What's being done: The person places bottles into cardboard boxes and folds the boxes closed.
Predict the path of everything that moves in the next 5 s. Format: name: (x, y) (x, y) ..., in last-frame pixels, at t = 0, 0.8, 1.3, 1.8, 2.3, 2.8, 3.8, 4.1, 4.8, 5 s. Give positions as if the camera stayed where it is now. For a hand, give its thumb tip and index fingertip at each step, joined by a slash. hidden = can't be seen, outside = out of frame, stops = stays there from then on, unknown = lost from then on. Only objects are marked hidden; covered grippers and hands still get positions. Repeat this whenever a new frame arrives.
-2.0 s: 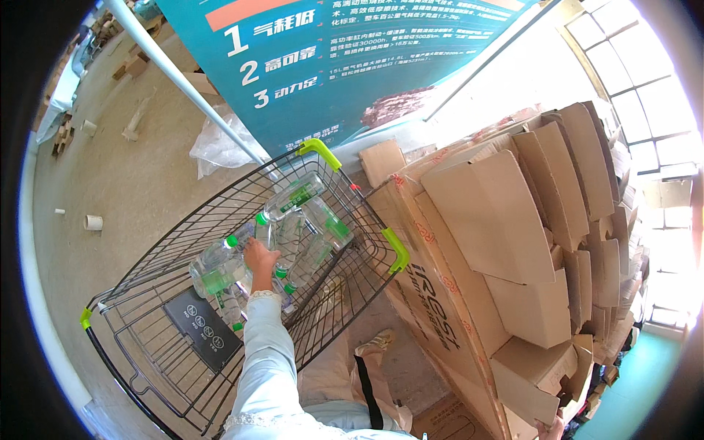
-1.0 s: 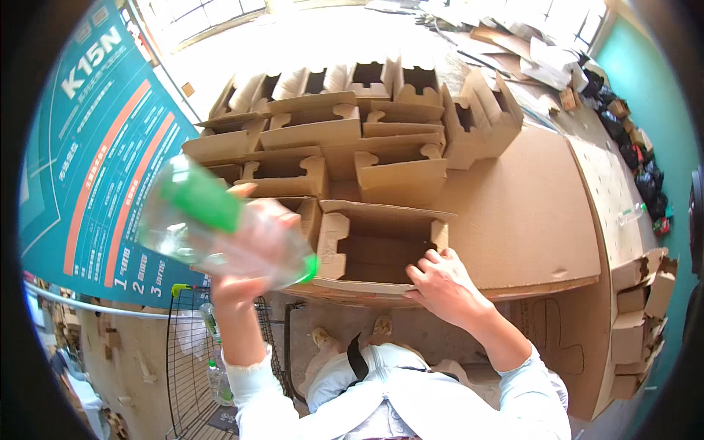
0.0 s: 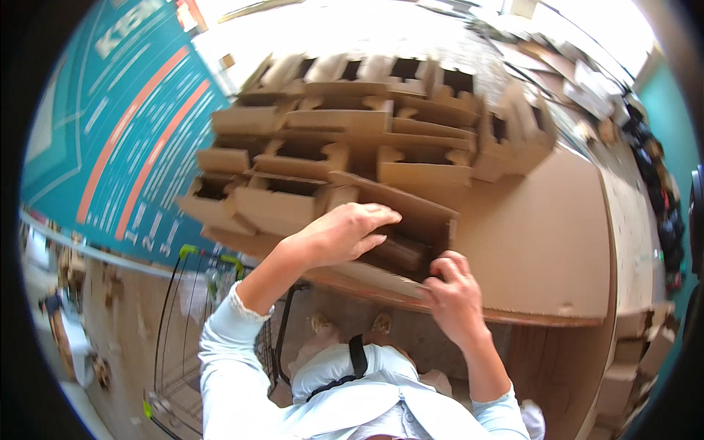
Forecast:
clear plastic bottle with green cap: (257, 305) (257, 305) (265, 316) (159, 279) (401, 232) (391, 254) (391, 254) hidden hidden hidden
brown cardboard box: (385, 236) (417, 248) (412, 245) (376, 233) (397, 240) (402, 238) (389, 228) (394, 238) (383, 235) (391, 242)
left hand: (378, 240)/(392, 219) (267, 319)/(259, 313) (273, 314)/(259, 312) (150, 280)/(146, 267) (389, 257)/(407, 214) (380, 246)/(388, 226) (391, 206)/(399, 195) (370, 220)/(376, 190) (343, 275)/(338, 243) (354, 273)/(357, 250)
right hand: (427, 293)/(433, 291) (478, 289)/(478, 277) (468, 291)/(470, 278) (426, 283)/(429, 270) (429, 288)/(437, 288) (429, 290)/(437, 274) (424, 285)/(438, 258) (428, 264)/(467, 228) (414, 284)/(422, 217) (418, 296)/(435, 234)

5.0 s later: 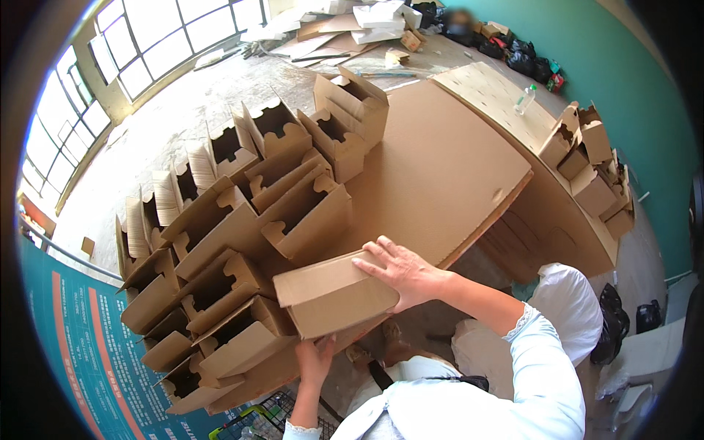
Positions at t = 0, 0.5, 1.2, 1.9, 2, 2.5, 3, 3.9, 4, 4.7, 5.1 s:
clear plastic bottle with green cap: hidden hidden hidden hidden hidden hidden hidden hidden hidden (299, 426) outside
brown cardboard box: (336, 294) (431, 207) (381, 95) (393, 96) stops
brown cardboard box: (558, 143) (558, 143) (558, 143) (558, 143) (560, 144) (546, 141) (414, 253) (350, 293) (353, 289) (375, 262) (369, 282)
left hand: (336, 337)/(320, 320) (413, 236)/(382, 212) (417, 248)/(401, 235) (425, 245)/(417, 225) (424, 244)/(417, 224) (427, 241)/(421, 222) (400, 300)/(397, 270) (306, 403)/(303, 401) outside (307, 421)/(303, 430) outside
right hand: (393, 305)/(358, 258) (449, 252)/(464, 206) (364, 105)/(383, 87) (550, 126)/(553, 125) (548, 145)/(559, 142) (528, 167)/(532, 169) (449, 290)/(442, 289) (409, 269)/(403, 268) (411, 259)/(402, 260) (441, 258)/(431, 255) (438, 276)/(419, 271)

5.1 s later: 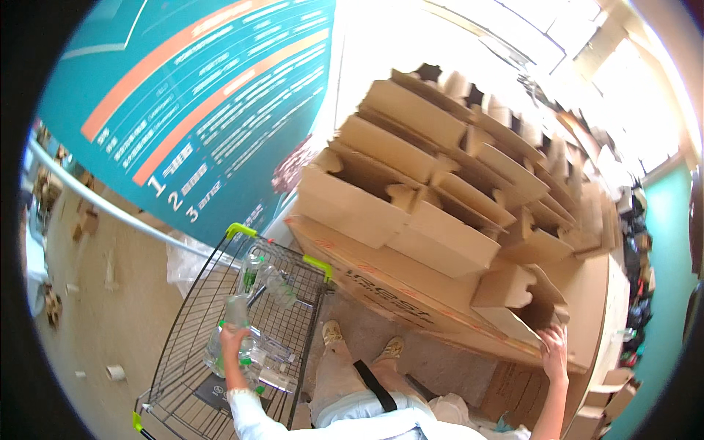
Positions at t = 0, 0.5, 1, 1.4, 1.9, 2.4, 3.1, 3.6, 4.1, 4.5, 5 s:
clear plastic bottle with green cap: (236, 322) (539, 290) (519, 297) (538, 312) hidden hidden hidden hidden hidden hidden hidden
brown cardboard box: (520, 305) (519, 299) (524, 299) (541, 304) (529, 297) (512, 294) (553, 287) (570, 259) (571, 259) (569, 258) (579, 263)
brown cardboard box: (621, 397) (621, 397) (621, 397) (621, 397) (621, 397) (621, 397) (621, 397) (621, 397) (622, 400) (626, 395) (627, 355)
left hand: (249, 330)/(239, 323) (528, 321)/(529, 236) (510, 315)/(516, 287) (532, 301)/(538, 286) (508, 278)/(522, 248) (483, 306)/(512, 278) (536, 293)/(557, 274) (552, 257)/(562, 238) (553, 254)/(565, 236) (550, 255)/(562, 236) (571, 289)/(584, 264)
right hand: (542, 347)/(540, 333) (532, 338)/(530, 330) (527, 338)/(527, 333) (540, 331)/(551, 317) (540, 305)/(561, 293) (507, 326)/(526, 286) (555, 308)/(568, 283) (588, 308)/(600, 299) (617, 388)/(623, 383) (614, 394)/(613, 394) (596, 392)/(598, 389)

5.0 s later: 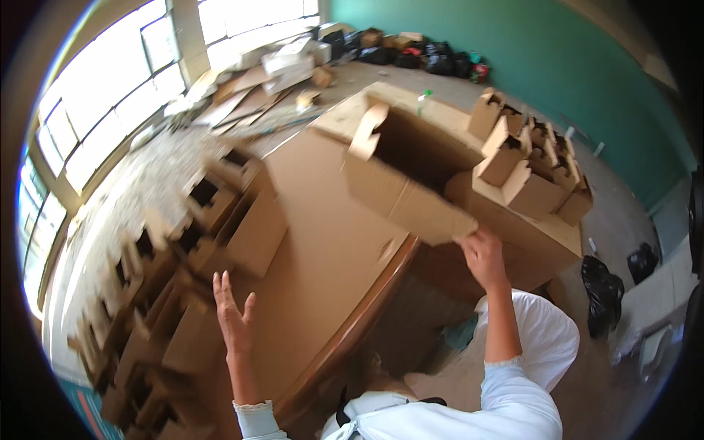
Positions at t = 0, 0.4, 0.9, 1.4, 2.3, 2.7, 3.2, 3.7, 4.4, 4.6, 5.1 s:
clear plastic bottle with green cap: hidden hidden hidden hidden outside outside outside (220, 403) hidden hidden hidden
brown cardboard box: (412, 176) (241, 415) (211, 406) (225, 400) (239, 369) (225, 403) (216, 398) (208, 397) (225, 365) (234, 357) (246, 316)
left hand: (252, 295)/(224, 271) outside/(219, 433) outside/(229, 436) outside outside outside (189, 434)/(153, 410) (225, 404)/(222, 394) outside outside outside
right hand: (461, 241)/(457, 237) (327, 413)/(316, 414) (268, 395)/(230, 384) (266, 359)/(249, 357) (265, 338)/(254, 335) (264, 375)/(244, 378) (258, 390)/(234, 386) (254, 403)/(252, 399) (253, 338)/(250, 337) (259, 331)/(250, 326) (261, 292)/(248, 269)

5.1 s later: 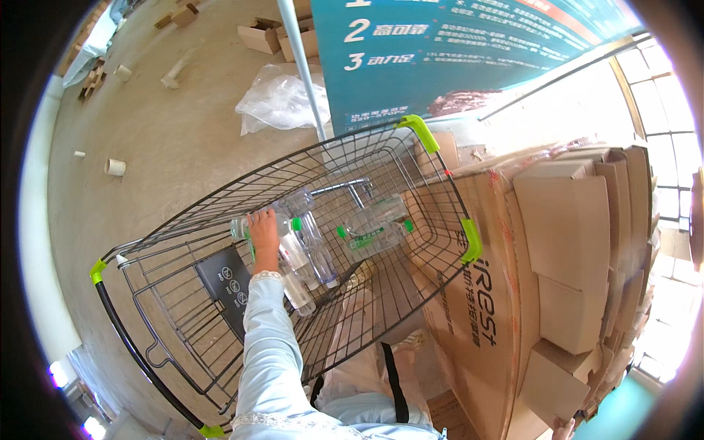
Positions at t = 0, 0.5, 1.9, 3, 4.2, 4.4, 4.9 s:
clear plastic bottle with green cap: (262, 227) (273, 222) (575, 402) hidden hidden hidden hidden
brown cardboard box: (559, 383) (551, 376) (582, 397) (568, 377) (559, 419) stops
left hand: (272, 222)/(270, 213) (298, 225)/(277, 209) (577, 399)/(590, 383) (543, 365)/(581, 357) (546, 408)/(570, 403) (548, 407)/(572, 403) (550, 412)/(572, 404)
right hand: (561, 415)/(572, 408) (543, 419)/(558, 406) (544, 419)/(560, 414) (534, 399)/(574, 374) (546, 418)/(565, 417) outside outside

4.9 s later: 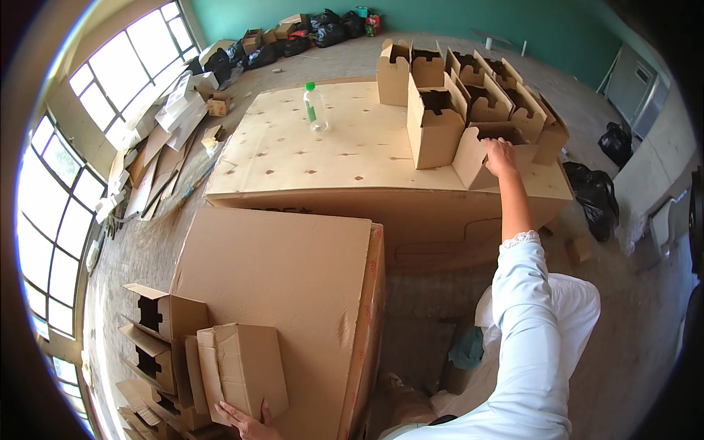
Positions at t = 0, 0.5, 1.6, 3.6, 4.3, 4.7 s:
brown cardboard box: (244, 371) (237, 373) hidden (233, 400) stops
brown cardboard box: (492, 156) (452, 257) outside outside outside outside
left hand: (260, 405)/(219, 403) (268, 402)/(221, 397) outside outside outside outside
right hand: (490, 159)/(489, 148) (476, 233)/(478, 225) outside outside outside outside

